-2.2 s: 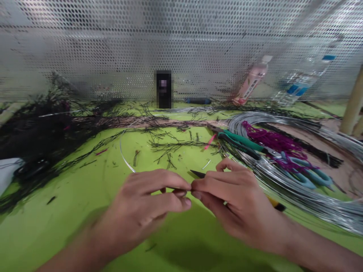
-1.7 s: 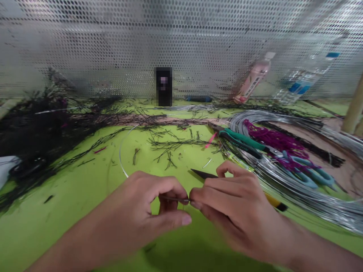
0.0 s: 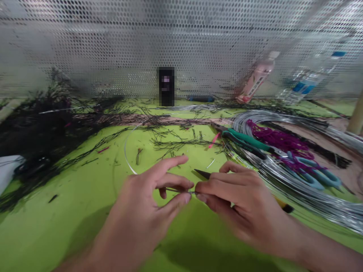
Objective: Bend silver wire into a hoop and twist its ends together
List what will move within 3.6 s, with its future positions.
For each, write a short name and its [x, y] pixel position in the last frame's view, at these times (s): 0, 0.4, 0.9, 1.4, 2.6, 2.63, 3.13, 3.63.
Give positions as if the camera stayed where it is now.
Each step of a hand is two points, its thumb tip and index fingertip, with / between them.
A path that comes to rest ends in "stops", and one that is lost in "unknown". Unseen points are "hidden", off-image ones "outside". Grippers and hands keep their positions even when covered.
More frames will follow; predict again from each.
silver wire hoop: [126, 160] [126, 159] [124, 158] [124, 159] [120, 164] [119, 164] [126, 163] [127, 166]
left hand: [187, 190]/[189, 158] [188, 193]/[199, 180] [188, 194]/[196, 197] [176, 201]/[184, 207] [184, 232]/[197, 206] [186, 233]/[197, 205] [182, 199]/[185, 197] [180, 196]/[183, 205]
right hand: [203, 190]/[196, 199] [206, 192]/[199, 201] [207, 194]/[199, 201] [205, 201]/[196, 210] [207, 201]/[201, 212] [207, 201]/[201, 212] [206, 197]/[200, 208] [206, 202]/[195, 211]

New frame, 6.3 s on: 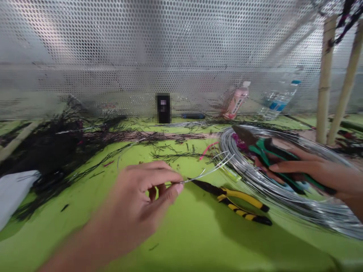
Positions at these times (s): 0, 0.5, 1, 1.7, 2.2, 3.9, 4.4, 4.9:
silver wire hoop: [196, 178] [202, 179] [203, 138] hidden [233, 82] hidden hidden [221, 196]
green-handled pliers: hidden hidden [237, 181] [212, 125] [196, 128] hidden hidden [247, 237]
left hand: [178, 184]/[185, 192] [194, 189]/[186, 195] [189, 145]/[190, 144] unknown

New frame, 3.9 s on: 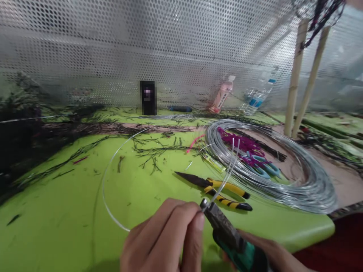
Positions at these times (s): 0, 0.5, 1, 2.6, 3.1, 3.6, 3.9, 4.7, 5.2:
silver wire hoop: hidden hidden [212, 191] [189, 190] [190, 193] [192, 195] [192, 196] [198, 189] [191, 180]
green-handled pliers: hidden hidden [233, 228] [181, 180] [180, 177] [177, 173] [180, 173] [188, 178] [189, 182]

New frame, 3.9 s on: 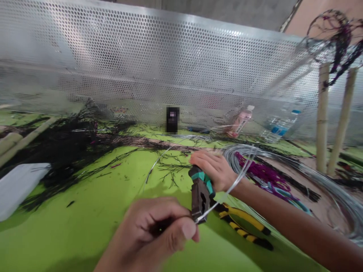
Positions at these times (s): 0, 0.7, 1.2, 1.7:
silver wire hoop: [216, 205] [220, 201] [214, 194] [208, 188]
green-handled pliers: [201, 189] [207, 195] [208, 200] [211, 204]
left hand: [200, 217]/[198, 252] [197, 210]/[195, 238] [192, 209]/[191, 232] [188, 202]/[190, 220]
right hand: [199, 175]/[188, 163] [211, 197]/[198, 172] [215, 205]/[197, 183] [220, 215]/[202, 193]

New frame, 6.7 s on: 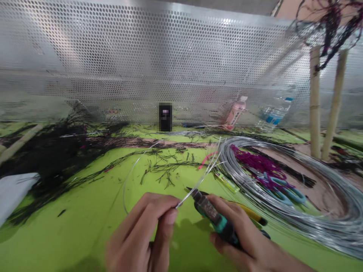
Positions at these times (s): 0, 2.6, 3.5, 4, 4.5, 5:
silver wire hoop: [190, 193] [177, 174] [202, 119] [239, 126] [246, 147] [248, 136]
green-handled pliers: [216, 218] [234, 184] [228, 178] [243, 167] [225, 168] [210, 139]
left hand: [167, 210]/[180, 210] [147, 172]/[158, 167] [179, 155]/[188, 118] [211, 144]/[219, 150] [208, 155]/[213, 159] [188, 145]/[192, 165]
right hand: [219, 237]/[195, 205] [234, 201]/[220, 175] [217, 196]/[205, 184] [228, 181]/[217, 177] [213, 175]/[213, 151] [197, 147]/[203, 112]

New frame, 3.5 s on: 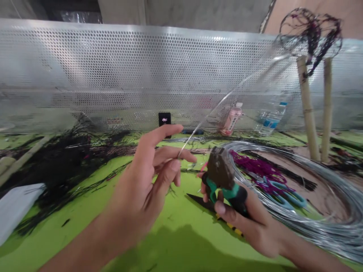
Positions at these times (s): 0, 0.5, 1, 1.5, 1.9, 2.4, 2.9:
silver wire hoop: [194, 132] [227, 136] [234, 155] [228, 148] [207, 132] [209, 132] [212, 165]
green-handled pliers: [224, 184] [237, 172] [222, 174] [205, 147] [191, 138] [188, 128] [192, 145]
left hand: [176, 163]/[181, 132] [203, 153]/[212, 158] [201, 163]/[206, 166] [181, 156]/[184, 173] [162, 147]/[166, 170] [166, 144]/[176, 167] [187, 169]/[185, 199]
right hand: [213, 201]/[204, 190] [223, 186]/[215, 183] [211, 181]/[210, 158] [194, 155]/[197, 124] [179, 140]/[180, 111] [179, 128]/[179, 104] [176, 136]/[178, 111]

